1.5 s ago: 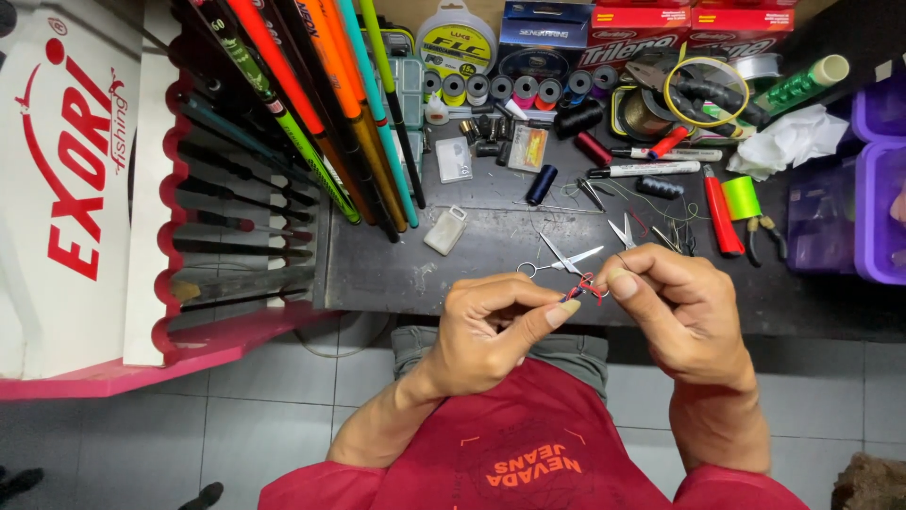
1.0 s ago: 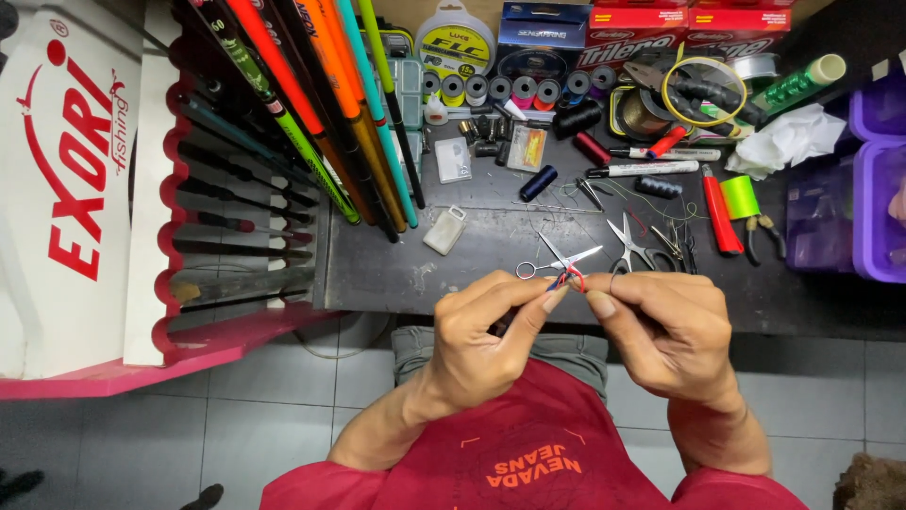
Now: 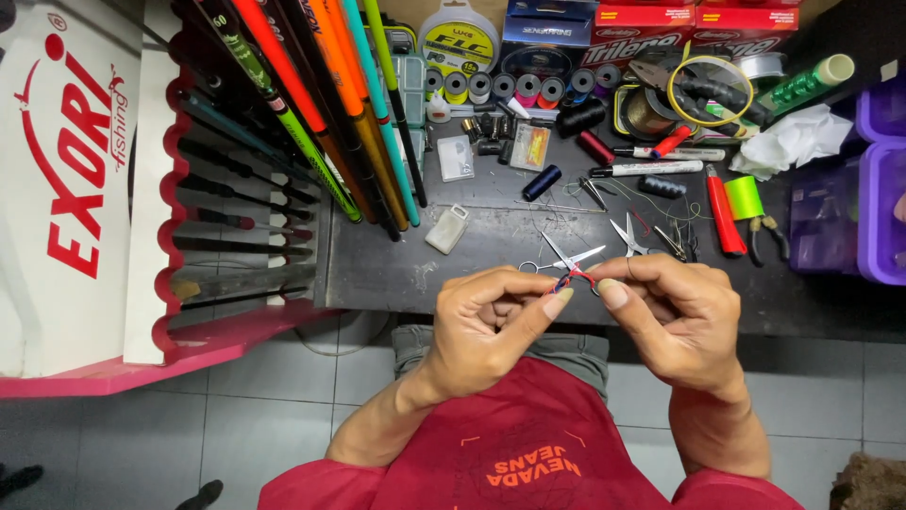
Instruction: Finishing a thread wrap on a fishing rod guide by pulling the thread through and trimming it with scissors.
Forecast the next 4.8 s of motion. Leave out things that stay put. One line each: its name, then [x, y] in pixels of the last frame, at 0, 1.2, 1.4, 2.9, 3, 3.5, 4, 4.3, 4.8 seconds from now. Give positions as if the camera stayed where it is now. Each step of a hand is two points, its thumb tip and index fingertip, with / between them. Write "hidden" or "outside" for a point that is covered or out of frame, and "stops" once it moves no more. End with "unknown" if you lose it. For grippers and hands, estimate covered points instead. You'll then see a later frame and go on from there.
left hand: [563, 303]/[558, 294] [558, 299]/[555, 270] [555, 297]/[542, 282] [556, 304]/[561, 297] [556, 303]/[562, 299] [554, 301]/[562, 300] [557, 298]/[560, 292] [552, 296]/[561, 298] [545, 287]/[557, 288]
right hand: [605, 287]/[595, 276] [604, 281]/[589, 284] [600, 286]/[583, 282] [596, 289]/[575, 269] [597, 291]/[579, 270] [591, 285]/[572, 268] [581, 294]/[575, 292] [597, 285]/[583, 282] [594, 286]/[576, 273]

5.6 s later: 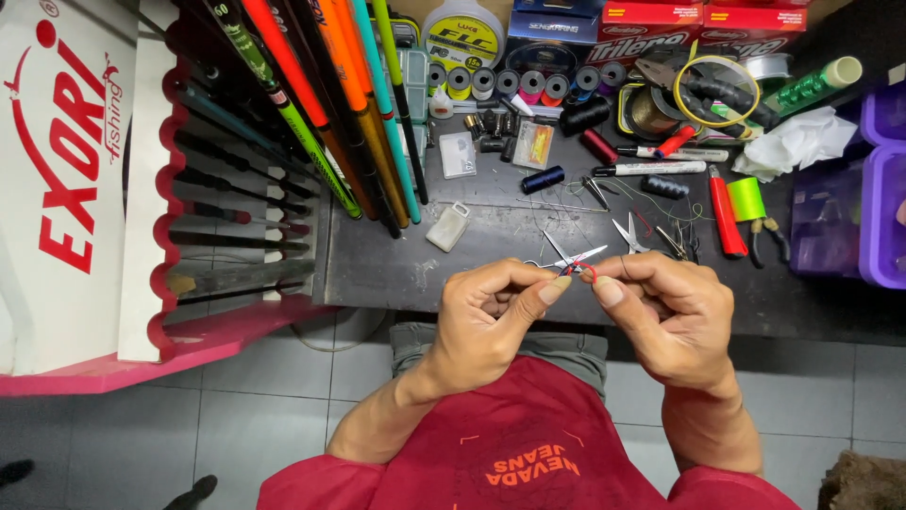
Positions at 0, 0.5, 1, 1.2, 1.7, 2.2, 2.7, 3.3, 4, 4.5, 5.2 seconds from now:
thin dark blue fishing rod tip with red cord: [566, 272] [570, 284] [488, 358] [487, 358] [494, 351] [496, 345] [500, 342] [518, 325] [519, 326] [518, 325] [499, 297]
left hand: [557, 283]/[564, 279] [549, 288]/[571, 305] [549, 291]/[566, 317] [549, 288]/[563, 317] [551, 283]/[576, 326] [559, 276]/[564, 288] [501, 230]/[488, 201] [564, 288]/[570, 262] [562, 286]/[577, 264] [551, 280]/[578, 258] [515, 255]/[540, 229]
right hand: [601, 285]/[587, 280] [598, 289]/[581, 278] [572, 289]/[560, 282] [579, 284]/[566, 276] [589, 274]/[578, 268] [590, 268]/[580, 264] [594, 263]/[587, 257] [612, 267]/[578, 262] [617, 270]/[573, 253] [617, 265]/[575, 246] [671, 227]/[674, 229]

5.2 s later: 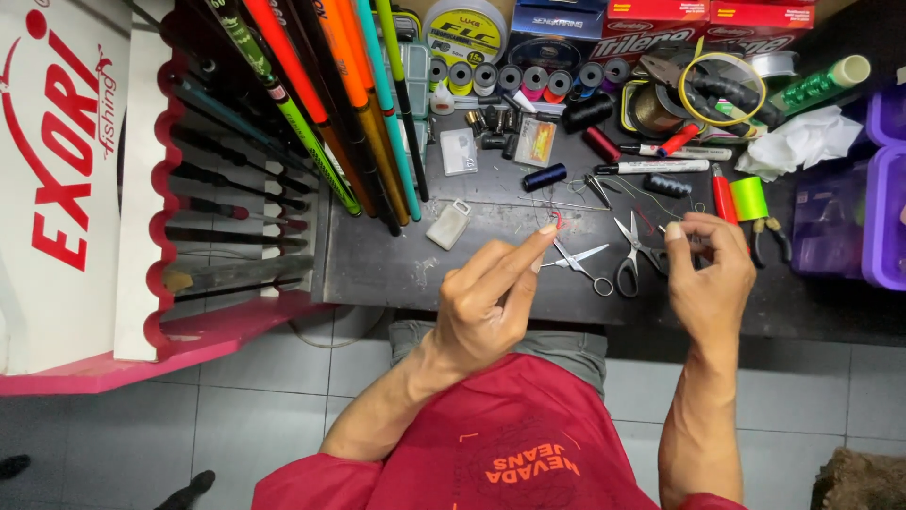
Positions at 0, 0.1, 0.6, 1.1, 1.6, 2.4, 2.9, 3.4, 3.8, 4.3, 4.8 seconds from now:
thin dark blue fishing rod tip with red cord: [504, 299] [501, 299] [494, 299] [492, 297] [505, 305] [505, 312] [494, 307] [502, 311] [507, 318] [508, 317] [521, 325]
black-handled scissors: [637, 252] [637, 252] [638, 257] [666, 264] [623, 342] [596, 302] [658, 268] [644, 274] stops
left hand: [521, 256]/[548, 230] [516, 258]/[544, 232] [524, 256]/[544, 231] [523, 253]/[544, 228] [517, 257]/[548, 235] [529, 265]/[552, 243] [514, 262]/[541, 240] [545, 279]/[558, 255] [551, 288]/[565, 261] [549, 285]/[565, 258] [569, 298]/[579, 270]
right hand: [676, 228]/[679, 230] [685, 247]/[695, 241] [634, 281]/[657, 252] [652, 289]/[675, 248] [637, 375]/[568, 331] [606, 330]/[555, 299] [650, 284]/[664, 250] [656, 255]/[671, 234] [608, 275]/[624, 267] [592, 278]/[637, 270] [600, 262]/[629, 263]

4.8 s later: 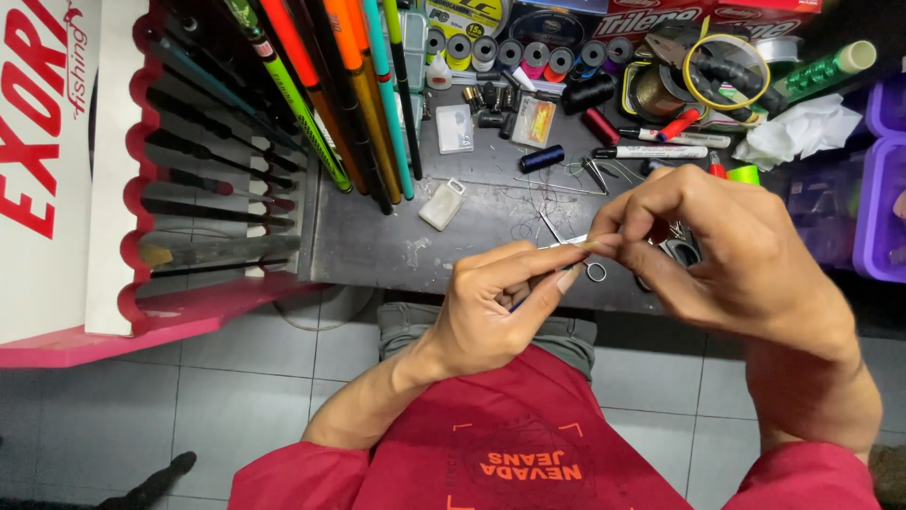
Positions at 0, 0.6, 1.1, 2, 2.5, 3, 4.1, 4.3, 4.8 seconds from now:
thin dark blue fishing rod tip with red cord: [521, 302] [518, 299] [520, 292] [507, 280] [514, 273] [522, 268] [491, 223] [430, 341] [420, 348]
left hand: [571, 275]/[584, 245] [567, 277]/[579, 250] [565, 274]/[577, 243] [548, 263]/[560, 232] [547, 251]/[561, 221] [565, 235]/[586, 207] [520, 182]/[539, 148] [516, 229]/[530, 194] [483, 270]/[500, 235]
right hand: [607, 236]/[639, 236] [611, 233]/[643, 229] [623, 225]/[624, 200] [594, 254]/[615, 215] [616, 271]/[556, 226] [627, 295]/[568, 265] [598, 184]/[567, 214] [542, 206]/[542, 224] [481, 251]/[484, 250]

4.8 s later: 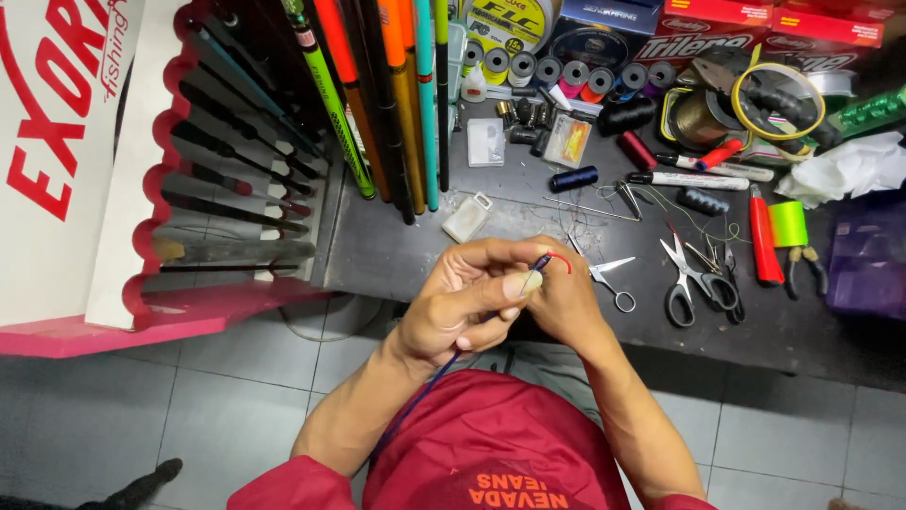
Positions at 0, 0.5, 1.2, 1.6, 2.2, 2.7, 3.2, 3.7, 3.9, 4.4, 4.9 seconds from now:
thin dark blue fishing rod tip with red cord: [444, 368] [411, 349] [446, 342] [472, 342] [483, 331] [573, 239] [544, 251] [554, 230] stops
small silver scissors: [593, 271] [593, 271] [593, 271] [597, 262] [638, 269] [788, 195] [840, 77] [811, 58] [812, 65] [809, 57] [809, 84]
left hand: [519, 287]/[541, 250] [469, 271]/[482, 239] [518, 259]/[529, 231] [554, 251]/[565, 220] [558, 236]/[569, 203] [633, 202]/[640, 153] [680, 117]/[689, 45] [674, 118]/[687, 94] [674, 127]/[689, 98] [679, 115]/[688, 97] [680, 126]/[686, 115]
right hand: [509, 269]/[512, 268] [496, 260]/[494, 263] [667, 263]/[666, 259] [606, 286]/[595, 256] [655, 288]/[637, 258] [755, 203]/[735, 179] [734, 102]/[750, 88] [717, 89]/[738, 83] [719, 93]/[740, 88] [714, 86]/[732, 82] [704, 100]/[728, 99]

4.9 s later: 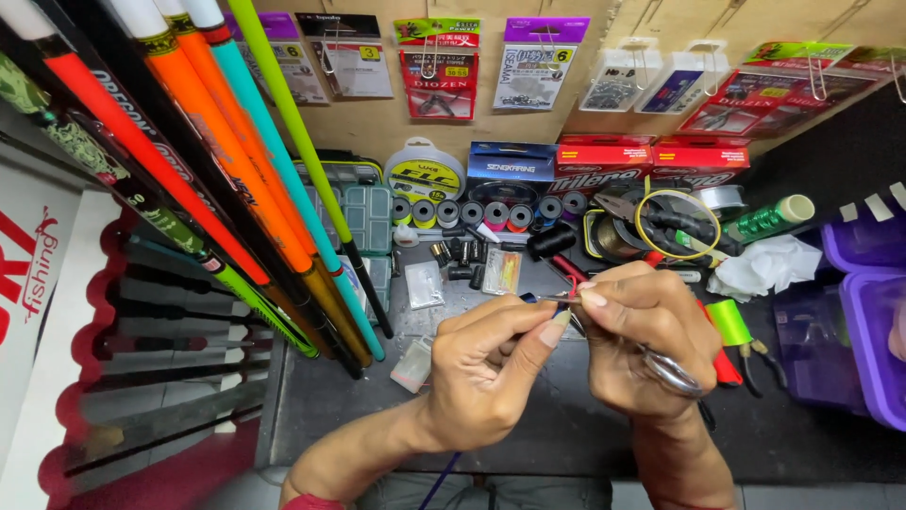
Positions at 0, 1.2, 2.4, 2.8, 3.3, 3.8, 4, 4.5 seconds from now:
small silver scissors: [630, 340] [646, 315] [661, 329] [651, 325] [652, 351] [662, 334] [663, 329] [698, 327]
right hand: [573, 302]/[591, 306] [579, 295]/[599, 294] [575, 296]/[596, 295] [571, 296]/[590, 292] [581, 302]/[593, 309] [569, 307]/[594, 304] [570, 305]/[595, 302] [612, 307]/[636, 310]

